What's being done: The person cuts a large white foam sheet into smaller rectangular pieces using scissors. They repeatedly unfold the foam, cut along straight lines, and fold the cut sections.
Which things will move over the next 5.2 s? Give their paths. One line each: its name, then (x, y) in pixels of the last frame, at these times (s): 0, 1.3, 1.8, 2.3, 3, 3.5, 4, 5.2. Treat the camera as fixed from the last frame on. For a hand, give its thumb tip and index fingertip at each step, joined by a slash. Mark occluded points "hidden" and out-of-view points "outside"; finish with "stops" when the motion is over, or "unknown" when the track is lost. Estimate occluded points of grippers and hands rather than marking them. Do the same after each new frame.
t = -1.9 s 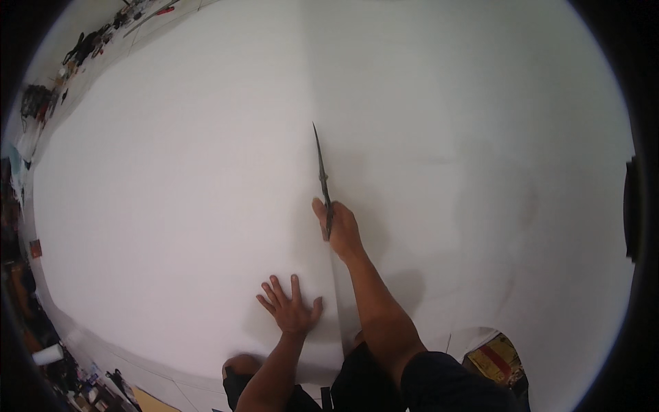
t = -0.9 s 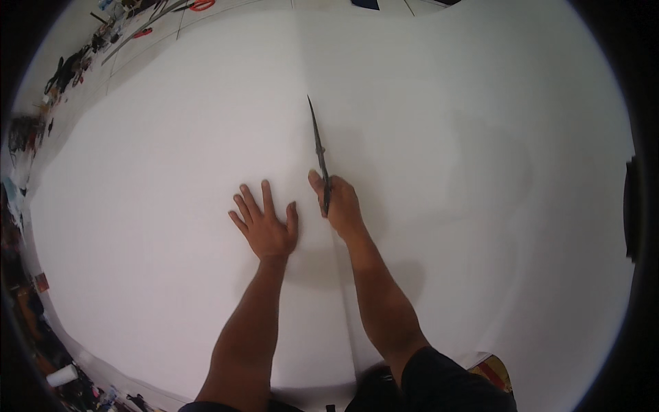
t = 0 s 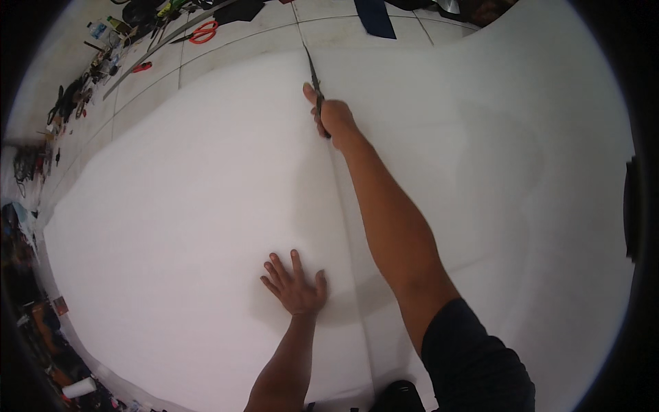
large black scissors: (317, 91) (419, 410) hidden hidden hidden hidden hidden (401, 402)
rectangular white foam piece: (185, 227) (185, 227) (185, 227) (232, 391) (266, 385) (254, 382) (207, 378) (173, 219)
left hand: (318, 271)/(291, 252) (307, 408)/(301, 402) outside (274, 406)/(277, 398) (285, 401)/(294, 398) stops
right hand: (305, 91)/(319, 118) outside/(419, 411) (410, 403)/(412, 393) (368, 386)/(382, 369) (368, 380)/(379, 375) (375, 383)/(385, 371) (437, 359)/(452, 348) unknown

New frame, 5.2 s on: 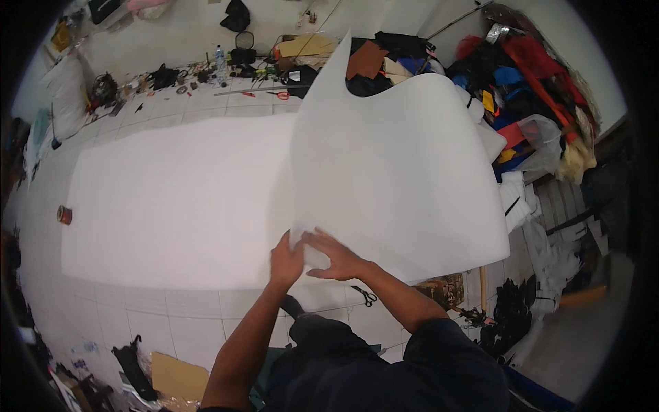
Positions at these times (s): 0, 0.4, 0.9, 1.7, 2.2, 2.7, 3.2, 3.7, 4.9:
long white foam sheet: (396, 180) (350, 165) (258, 147) (72, 179) (43, 195) (33, 202) (32, 202) (53, 193) (58, 206)
left hand: (301, 244)/(293, 227) (236, 250)/(226, 224) (122, 364)/(125, 363) (80, 372)/(83, 372) (48, 353)/(51, 354) (39, 328)/(42, 330) unknown
right hand: (314, 267)/(307, 239) (230, 189)/(250, 184) (146, 118)/(155, 117) (42, 161)/(51, 154) (31, 168)/(39, 159) (28, 179)/(34, 175) (29, 198)/(33, 195) (38, 214)/(41, 213) (53, 239)/(53, 237)

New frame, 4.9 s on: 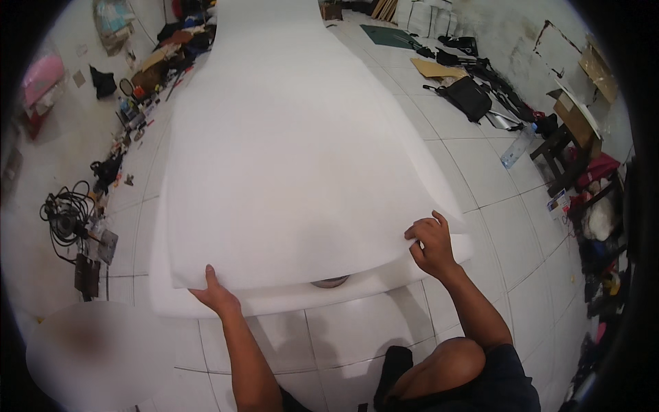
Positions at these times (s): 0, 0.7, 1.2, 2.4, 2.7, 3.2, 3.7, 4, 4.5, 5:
long white foam sheet: (293, 139) (276, 148) (288, 200) (308, 199) (321, 182) (338, 169) (327, 195) (303, 217) (300, 208) (262, 135)
round rusty metal weight: (329, 281) (325, 277) (329, 280) (347, 323) stops
left hand: (204, 268)/(193, 266) (249, 282)/(239, 287) (248, 282)/(238, 291) (253, 291)/(235, 301) (255, 294)/(240, 294) (230, 289)/(232, 287) (214, 295)/(213, 291) (165, 294)/(147, 301) (304, 312)/(301, 284) (307, 308)/(303, 285)
right hand: (416, 242)/(410, 238) (339, 258)/(346, 240) (336, 274)/(343, 258) (349, 336)/(355, 316) (441, 251)/(456, 247) (445, 241)/(463, 236) (451, 239)/(466, 233) (454, 237)/(468, 233) (455, 233)/(471, 224) (342, 336)/(352, 322)

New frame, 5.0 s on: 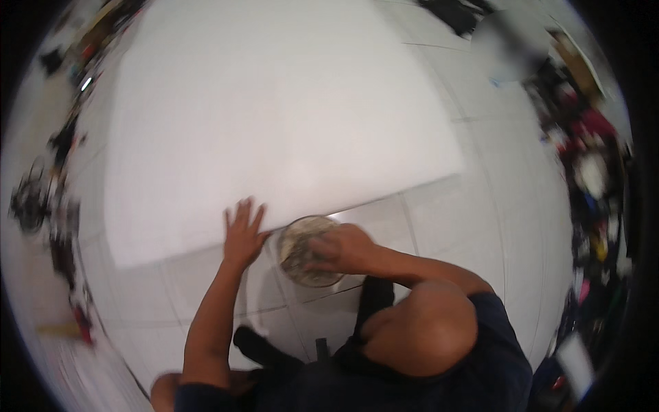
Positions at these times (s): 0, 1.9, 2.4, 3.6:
round rusty metal weight: (312, 251) (316, 158) (316, 158) hidden
left hand: (270, 232)/(262, 205) (557, 118)/(512, 113) (478, 113)/(450, 124) outside
right hand: (309, 265)/(320, 246) (570, 321)/(565, 332) (595, 136)/(593, 146) outside

